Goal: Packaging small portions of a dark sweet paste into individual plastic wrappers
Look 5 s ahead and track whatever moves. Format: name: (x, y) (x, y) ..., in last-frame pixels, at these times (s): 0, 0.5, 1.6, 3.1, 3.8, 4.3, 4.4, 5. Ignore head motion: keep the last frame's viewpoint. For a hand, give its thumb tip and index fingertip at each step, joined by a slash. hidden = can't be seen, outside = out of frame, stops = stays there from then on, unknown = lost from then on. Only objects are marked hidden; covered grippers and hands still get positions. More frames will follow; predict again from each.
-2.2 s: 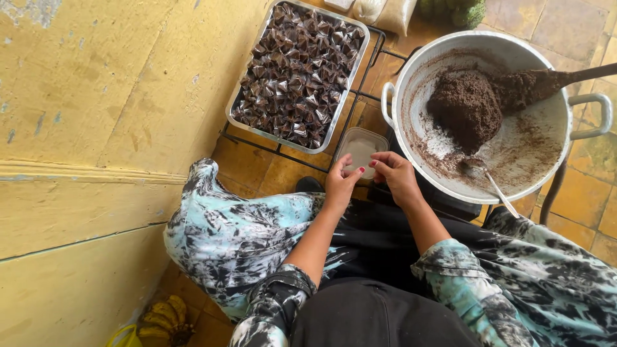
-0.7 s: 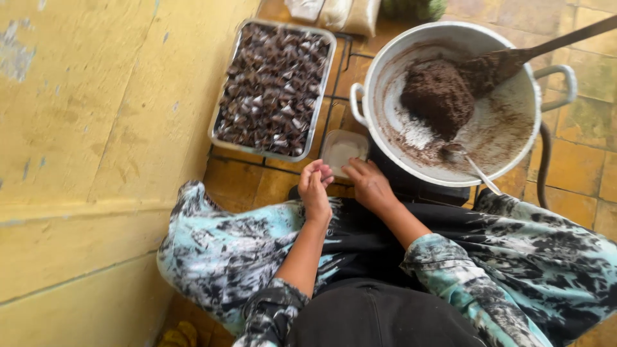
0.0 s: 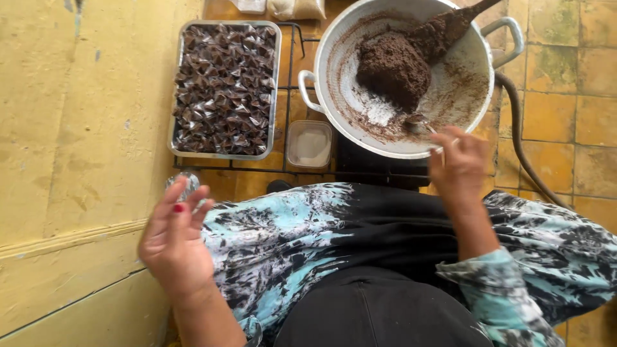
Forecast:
metal spoon: (431, 130) (434, 125) (395, 99) (407, 111) (401, 124) (398, 120) (403, 121) (368, 179)
clear plastic wrapper: (190, 189) (196, 191) (180, 200) (183, 194) (261, 178) (308, 178) (319, 176) (329, 170)
left hand: (189, 207)/(185, 189) (187, 204)/(186, 187) (172, 215)/(171, 201) (175, 210)/(176, 196) (256, 199)/(255, 181) (308, 191)/(308, 174) (317, 189)/(315, 170) (327, 185)/(320, 161)
right hand: (431, 153)/(432, 137) (433, 131)/(435, 123) (388, 113)/(388, 108) (413, 118)/(409, 115) (408, 136)/(405, 135) (429, 130)/(419, 122) (428, 141)/(421, 126) (382, 194)/(375, 184)

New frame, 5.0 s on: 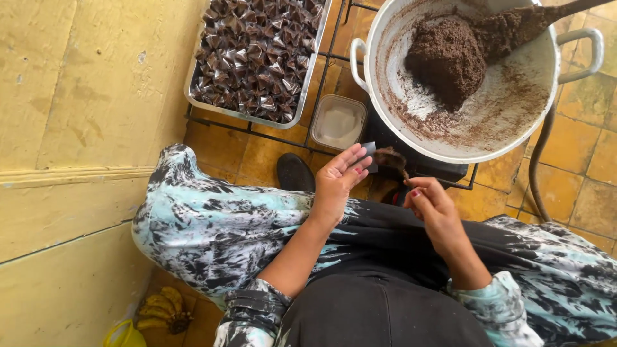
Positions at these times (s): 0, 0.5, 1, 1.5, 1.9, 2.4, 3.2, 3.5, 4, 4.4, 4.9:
metal spoon: (402, 173) (393, 178) (396, 178) (461, 140) (479, 145) stops
clear plastic wrapper: (366, 156) (365, 163) (367, 164) (366, 165) (376, 177) (380, 189) (394, 205) (397, 206) (402, 204) (412, 216) (413, 219)
left hand: (361, 172)/(357, 145) (366, 177)/(359, 146) (366, 176)/(357, 146) (356, 170)/(347, 146) (361, 176)/(366, 166) (370, 186)/(373, 183) (391, 216)/(392, 191) (397, 215)/(395, 196) (401, 206)/(398, 193) (410, 223)/(411, 206) (410, 225)/(414, 211)
right hand: (415, 193)/(410, 181) (404, 193)/(400, 179) (406, 195)/(403, 182) (466, 159)/(469, 149) (394, 189)/(394, 173) (390, 198)/(388, 185) (413, 206)/(402, 197) (416, 215)/(417, 208) (414, 211)/(415, 208) (426, 216)/(431, 199) (436, 219)/(397, 189)

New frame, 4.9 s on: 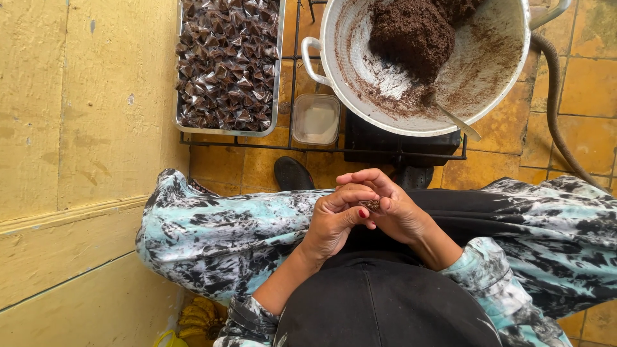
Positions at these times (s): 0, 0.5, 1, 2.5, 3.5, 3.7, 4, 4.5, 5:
clear plastic wrapper: (371, 203) (369, 199) (364, 201) (365, 189) (369, 192) stops
left hand: (368, 210)/(373, 195) (370, 205)/(369, 184) (357, 191)/(365, 177) (355, 189)/(359, 179) (363, 193)/(365, 184) (363, 192)/(360, 175) (365, 202)/(360, 184) stops
right hand: (386, 200)/(356, 177) (377, 195)/(373, 165) (373, 196)/(371, 192) (370, 196)/(369, 179) (390, 193)/(373, 179) (382, 184)/(368, 176) (378, 190)/(374, 186) (374, 196)/(373, 189) (375, 195)/(372, 188)

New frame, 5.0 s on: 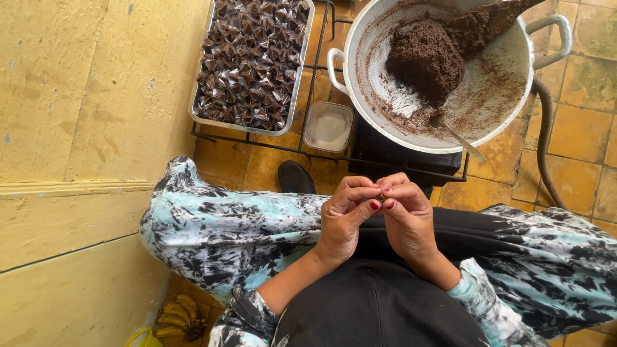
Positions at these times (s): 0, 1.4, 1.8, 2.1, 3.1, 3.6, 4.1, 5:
clear plastic wrapper: (381, 198) (378, 191) (343, 176) (319, 145) (227, 2) hidden hidden hidden
left hand: (377, 200)/(376, 188) (373, 194)/(372, 186) (332, 181)/(324, 162) (286, 184)/(286, 174) (288, 168)/(294, 158) (287, 170)/(304, 167) (338, 184)/(343, 181) (324, 161)/(318, 152)
right hand: (386, 199)/(384, 193) (382, 193)/(379, 189) (353, 170)/(348, 167) (329, 140)/(321, 135) (235, 6)/outside (333, 134)/(323, 127) (346, 147)/(345, 149) (336, 133)/(335, 136)

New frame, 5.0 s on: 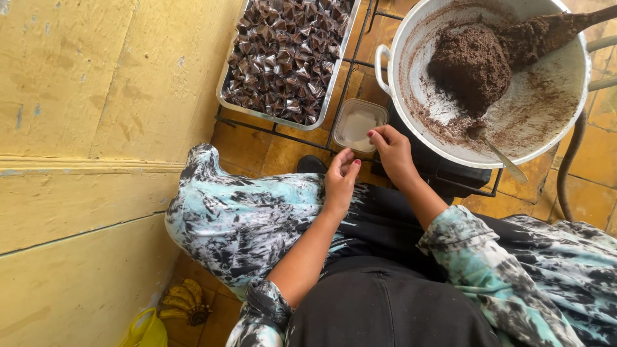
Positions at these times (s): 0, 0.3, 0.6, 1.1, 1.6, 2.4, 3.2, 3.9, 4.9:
metal spoon: (496, 151) (496, 151) (493, 144) (490, 121) (490, 99) (463, 112) (487, 96) (471, 100) (475, 112)
clear plastic wrapper: (363, 143) (364, 162) (362, 167) (366, 171) (369, 171) (365, 172) (369, 171) (370, 173) (372, 176)
left hand: (358, 161)/(350, 150) (356, 159)/(358, 156) (354, 164)/(356, 162) (359, 169)/(360, 167) (362, 170)/(364, 167) (359, 172)/(361, 169) (363, 172)/(365, 169) (367, 177)/(365, 165) (367, 178)/(370, 167)
right hand: (371, 132)/(369, 135) (372, 153)/(372, 147) (502, 172)/(502, 155) (502, 135)/(498, 132) (502, 118)/(497, 112) (492, 112)/(484, 110) (480, 117)/(483, 109) (466, 119)/(466, 113) (480, 124)/(477, 121)

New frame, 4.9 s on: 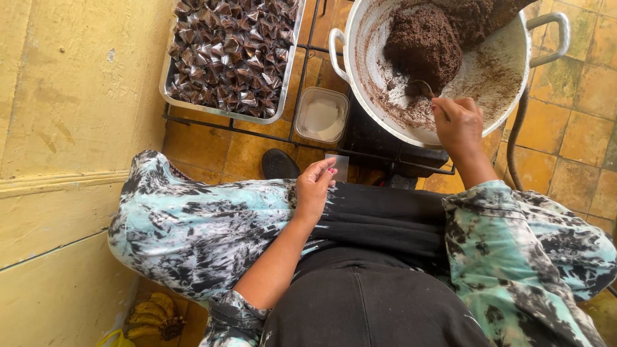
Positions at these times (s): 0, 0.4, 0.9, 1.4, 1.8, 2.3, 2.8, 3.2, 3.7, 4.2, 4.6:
metal spoon: (431, 95) (432, 108) (437, 97) (454, 81) (445, 103) (425, 115) (419, 112) (432, 111) (421, 120) (420, 122) (426, 124)
right hand: (436, 107)/(433, 104) (432, 121)/(427, 120) (443, 109)/(440, 103) (465, 95)/(463, 86) (452, 110)/(452, 105) (428, 123)/(427, 120) (428, 119)/(425, 117) (434, 121)/(434, 114) (426, 132)/(426, 126) (428, 128)/(427, 124) (429, 134)/(429, 129)

